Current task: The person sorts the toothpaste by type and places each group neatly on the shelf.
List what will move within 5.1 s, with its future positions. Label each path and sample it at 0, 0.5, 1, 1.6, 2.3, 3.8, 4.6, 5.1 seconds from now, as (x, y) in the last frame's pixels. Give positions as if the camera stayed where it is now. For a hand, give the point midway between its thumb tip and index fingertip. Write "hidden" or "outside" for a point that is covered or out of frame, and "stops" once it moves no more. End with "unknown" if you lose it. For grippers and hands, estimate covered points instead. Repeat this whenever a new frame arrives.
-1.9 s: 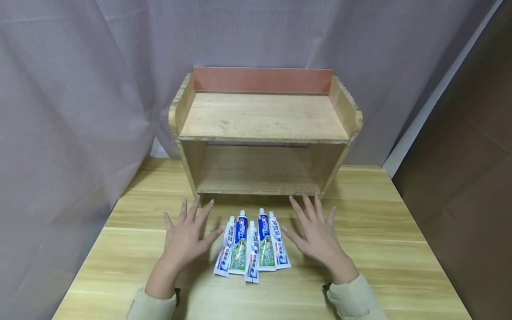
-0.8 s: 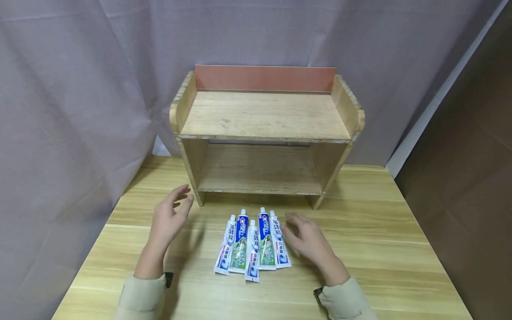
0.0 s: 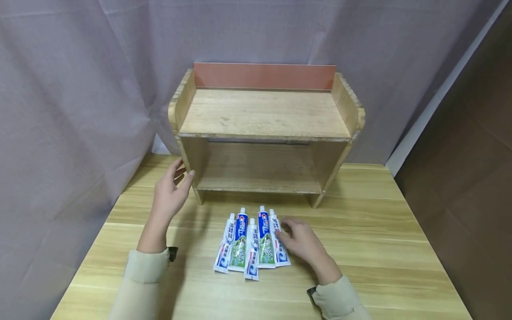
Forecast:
white toothpaste tube: (278, 239) (278, 239) (278, 238) (279, 236) (280, 228) (285, 213) (286, 209) (287, 207)
right hand: (286, 226) (284, 232) (285, 235) (286, 232) (288, 223) (293, 210) (293, 206) (295, 203)

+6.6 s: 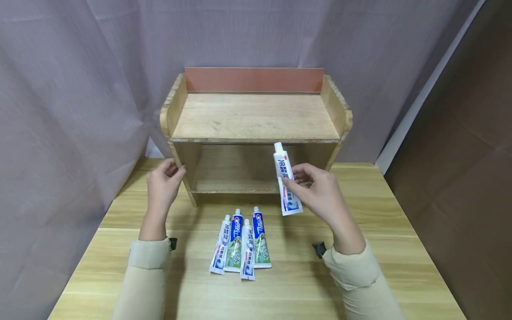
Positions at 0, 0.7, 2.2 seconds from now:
white toothpaste tube: (286, 180) (286, 160) (287, 108)
right hand: (295, 178) (296, 159) (296, 103)

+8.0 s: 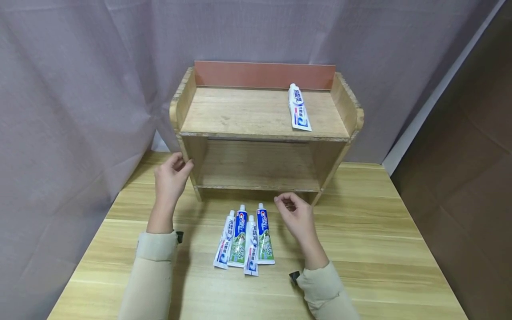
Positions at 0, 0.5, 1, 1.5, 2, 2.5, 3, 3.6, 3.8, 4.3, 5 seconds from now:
right hand: (284, 199) (281, 206) (275, 214) (272, 221) (270, 226) (270, 229) stops

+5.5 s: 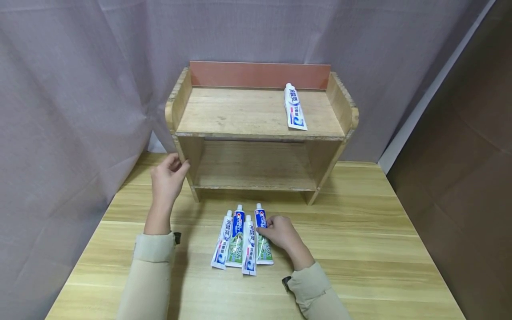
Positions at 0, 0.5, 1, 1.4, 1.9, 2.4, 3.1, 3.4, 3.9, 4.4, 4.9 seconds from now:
blue and green toothpaste tube: (262, 235) (262, 235) (263, 234) (264, 233) (266, 231) (267, 231) (269, 228) (270, 226) (272, 224) stops
right hand: (270, 230) (269, 230) (270, 228) (271, 227) (272, 226) (274, 224) (275, 222) (277, 221) (279, 219) stops

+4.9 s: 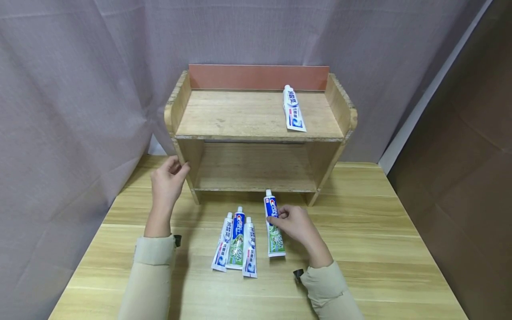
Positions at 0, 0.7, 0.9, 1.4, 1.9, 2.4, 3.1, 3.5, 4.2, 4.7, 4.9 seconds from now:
blue and green toothpaste tube: (274, 224) (274, 222) (274, 221) (274, 218) (275, 211) (274, 203) (276, 188) (277, 186) (276, 178) (278, 172) (279, 170)
right hand: (280, 219) (280, 217) (281, 216) (281, 213) (283, 206) (282, 198) (284, 183) (285, 180) (284, 173) (286, 169) (287, 165)

